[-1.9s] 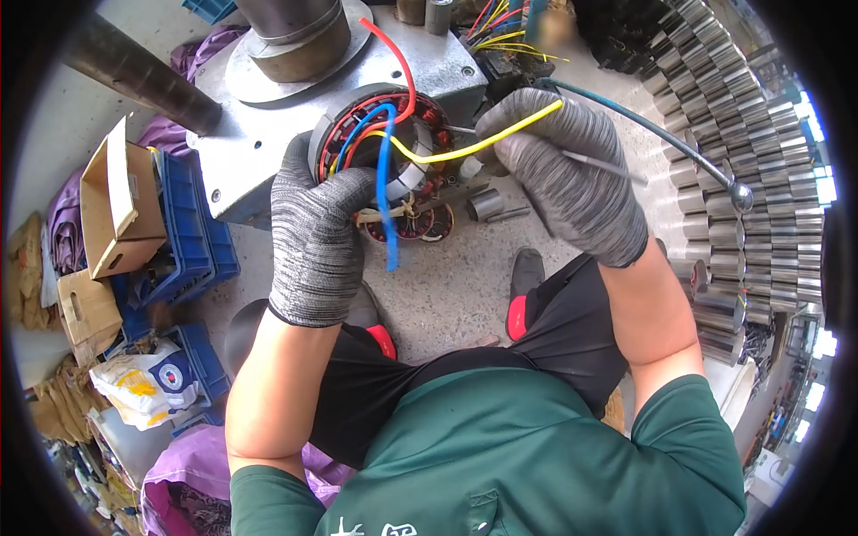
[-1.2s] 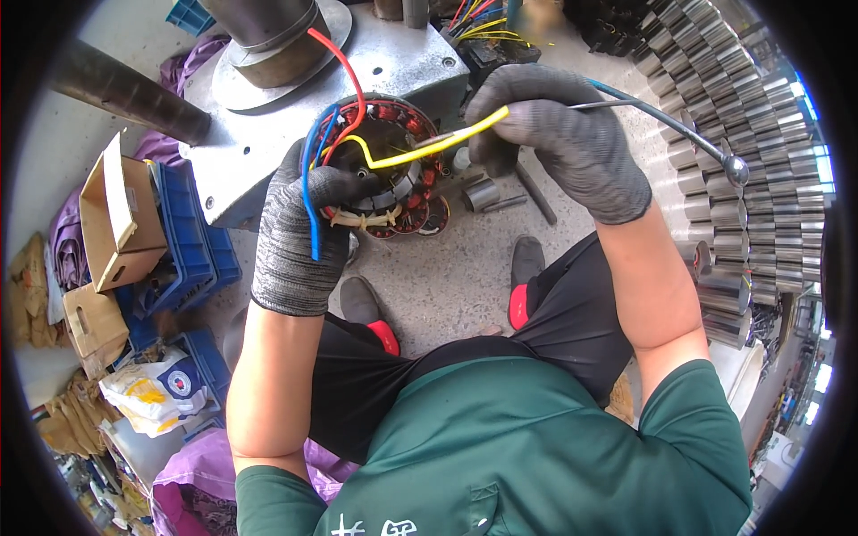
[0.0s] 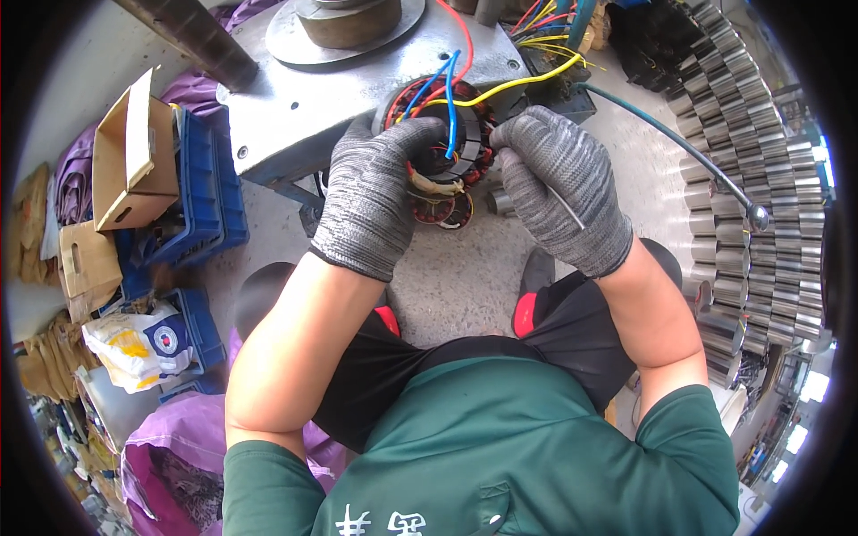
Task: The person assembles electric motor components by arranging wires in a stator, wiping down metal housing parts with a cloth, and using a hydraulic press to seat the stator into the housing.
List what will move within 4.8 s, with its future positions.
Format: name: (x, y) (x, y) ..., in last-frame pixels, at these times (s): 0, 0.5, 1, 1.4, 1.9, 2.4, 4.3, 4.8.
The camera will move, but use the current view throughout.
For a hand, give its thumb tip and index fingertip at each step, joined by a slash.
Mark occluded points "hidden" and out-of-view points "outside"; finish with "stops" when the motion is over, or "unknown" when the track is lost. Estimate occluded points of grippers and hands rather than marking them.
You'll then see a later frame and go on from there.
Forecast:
motor stator with red, yellow and blue wires: (436, 134) (458, 121) (415, 113) (412, 96) (380, 85) (458, 117) (493, 144) (530, 102)
thin metal pick tool: (552, 194) (523, 218) (589, 109) outside hidden hidden hidden hidden
left hand: (425, 119)/(435, 120) (490, 132)/(439, 114) (403, 117)/(413, 97) (379, 123)/(400, 73) (353, 116)/(388, 45) (447, 116)/(409, 54) (495, 147)/(461, 74) (501, 188)/(507, 107)
right hand: (508, 159)/(504, 146) (502, 186)/(488, 147) (563, 103)/(550, 79) outside outside (556, 79)/(463, 76) (539, 147)/(488, 104) (619, 86)/(535, 53)

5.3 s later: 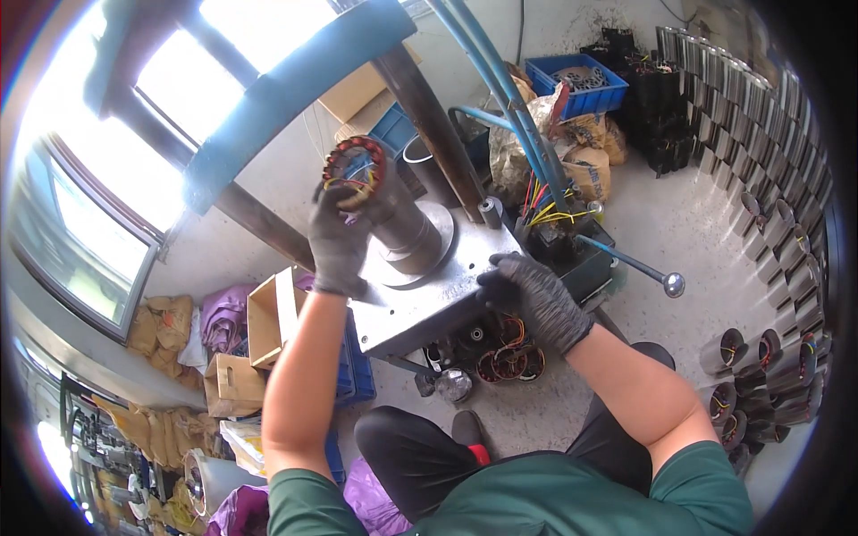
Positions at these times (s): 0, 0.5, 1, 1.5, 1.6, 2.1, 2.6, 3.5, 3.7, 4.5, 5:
leopard-print cloth: hidden hidden hidden hidden hidden hidden hidden (387, 486) (387, 495) (378, 513) (394, 500)
left hand: (374, 212)/(349, 195) (358, 192)/(344, 185) (364, 195)/(341, 189) (361, 197)/(340, 182) (354, 193)/(326, 174) (358, 388)/(353, 382) (450, 510)/(444, 514) (375, 488)/(360, 489) (381, 495)/(374, 492) (404, 493)/(391, 488) (384, 501)/(381, 496)
right hand: (502, 261)/(488, 256) (465, 331)/(456, 318) (472, 383)/(467, 362) (486, 390)/(480, 369) (488, 391)/(482, 369) (506, 383)/(491, 357) (589, 348)/(578, 336) (602, 281)/(590, 281) (593, 293)/(580, 290) (614, 315)/(609, 307) (608, 319)/(602, 310)

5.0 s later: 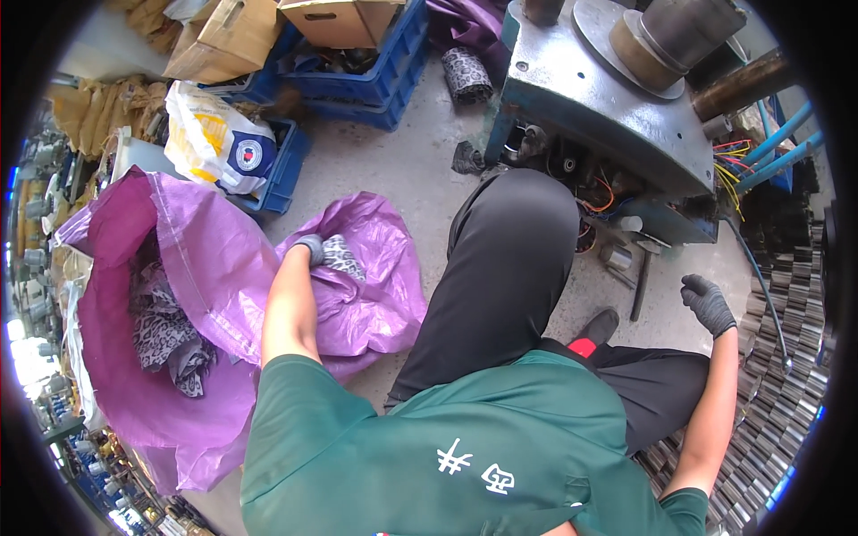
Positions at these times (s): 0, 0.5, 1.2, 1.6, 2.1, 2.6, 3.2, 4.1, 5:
cylindrical metal motor housing: hidden (395, 227) (501, 35) (673, 234) (667, 235) (677, 249) (654, 292) (593, 299) (591, 298)
leopard-print cloth: (341, 257) (398, 228) (511, 35) (685, 240) (681, 237) (693, 252) (688, 268) (598, 268) (678, 247)
left hand: (330, 253)/(329, 244) (378, 226)/(383, 214) (473, 49)/(468, 35) (677, 241)/(681, 207) (682, 188)/(677, 198) (672, 289)/(692, 261) (638, 205)/(632, 194) (645, 203)/(629, 178) (676, 264)/(679, 226)
right hand: (690, 304)/(689, 291) (691, 295)/(690, 280) (710, 267)/(716, 221) (711, 256)/(695, 235) (709, 259)/(705, 239) (714, 266)/(702, 247) (726, 290)/(712, 267) (618, 278)/(620, 266) (695, 247)/(692, 234)

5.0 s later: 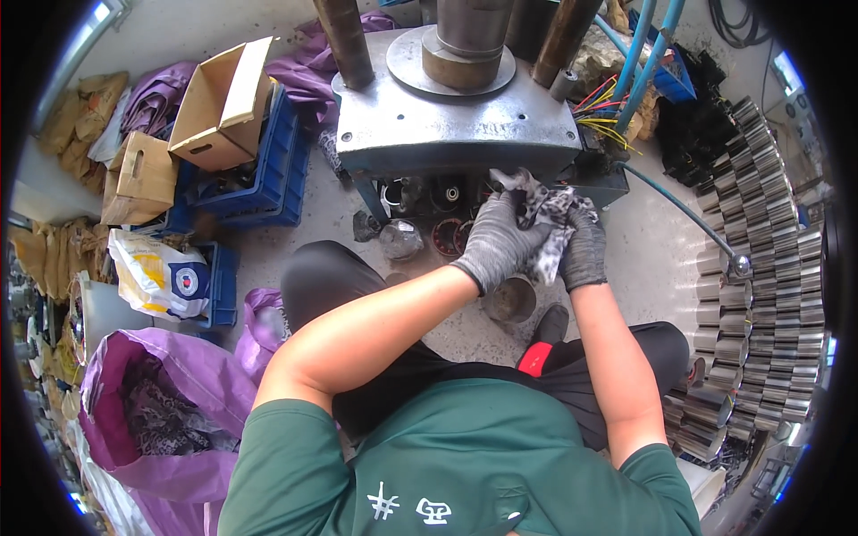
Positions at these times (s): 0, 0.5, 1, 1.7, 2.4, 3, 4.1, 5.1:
leopard-print cloth: (547, 217) (554, 210) (605, 211) (576, 233) (577, 220) (589, 236) (597, 238) (603, 229)
cylindrical metal motor housing: hidden hidden hidden hidden (291, 161) (540, 236) stops
leopard-print cloth: (277, 324) (277, 324) (277, 324) (312, 330) (299, 156) (555, 232) (538, 232) (463, 172)
left hand: (547, 236)/(534, 199) (553, 242)/(544, 187) (461, 171)/(452, 133) (317, 335)/(315, 333) (257, 179)/(253, 179) (527, 235)/(532, 203) (538, 271)/(548, 217) (481, 195)/(465, 177)
right hand: (569, 206)/(560, 197) (577, 196)/(555, 189) (602, 212)/(595, 187) (595, 237)/(572, 201) (599, 232)/(579, 187) (594, 234)/(582, 201) (601, 230)/(593, 204) (619, 218)/(596, 203)

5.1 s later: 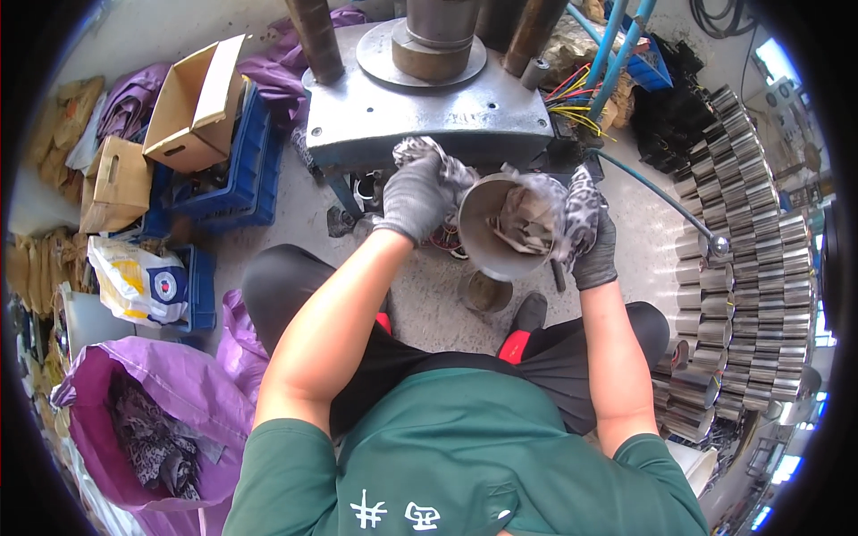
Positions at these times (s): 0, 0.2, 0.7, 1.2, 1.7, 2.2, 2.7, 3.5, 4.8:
leopard-print cloth: (581, 214) (494, 249) (450, 278) (467, 246) (257, 327) (114, 415) hidden hidden hidden
cylindrical metal motor housing: (509, 225) (452, 265) (448, 278) (443, 289) stops
leopard-print cloth: (436, 161) (433, 240) (436, 236) (478, 212) (257, 327) (114, 415) hidden hidden hidden
left hand: (455, 184)/(438, 167) (454, 172)/(440, 162) (432, 226)/(432, 207) (485, 215)/(490, 211) (207, 316)/(217, 271) (104, 416)/(95, 408) (149, 377)/(130, 377) (140, 372)/(132, 368) (288, 165)/(298, 160)
right hand: (597, 204)/(572, 189) (504, 248)/(495, 230) (452, 310)/(441, 298) (481, 220)/(503, 183) (519, 206)/(494, 159) (506, 250)/(492, 232) (539, 255)/(531, 238) (537, 260)/(525, 240) (519, 249)/(514, 232)

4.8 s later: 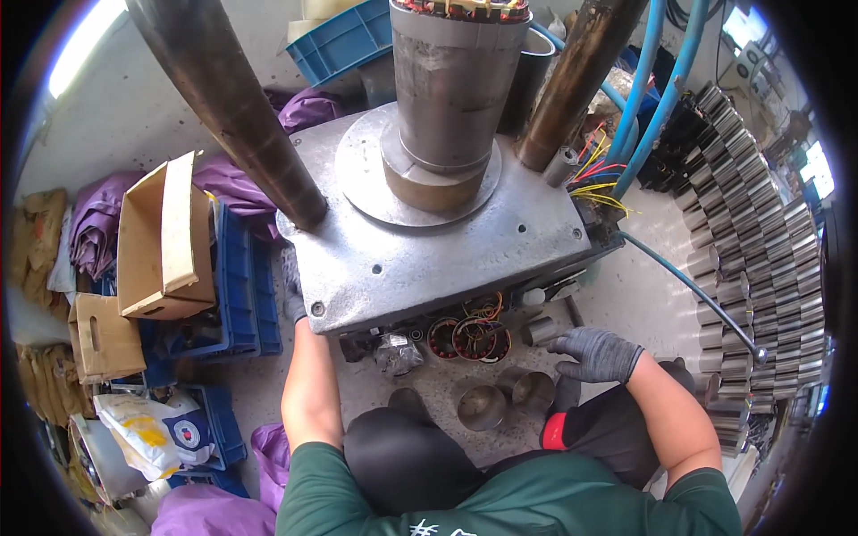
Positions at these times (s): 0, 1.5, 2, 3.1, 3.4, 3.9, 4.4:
cylindrical metal motor housing: hidden (555, 373) (568, 363) (563, 395) (538, 389) (548, 430) (548, 430)
leopard-print cloth: (288, 265) (535, 352) (549, 340) (547, 358) (528, 361) (528, 372) (554, 351)
left hand: (283, 284)/(292, 275) (510, 344)/(535, 340) (540, 397)/(555, 368) (498, 323)/(490, 312) (505, 343)/(496, 330) (527, 347)/(512, 330) (567, 392)/(568, 348)
right hand: (560, 370)/(552, 349) (600, 359)/(579, 346) (612, 329)/(583, 321) (609, 378)/(587, 350) (533, 413)/(531, 398) (560, 400)/(554, 388) (563, 381)/(605, 335)

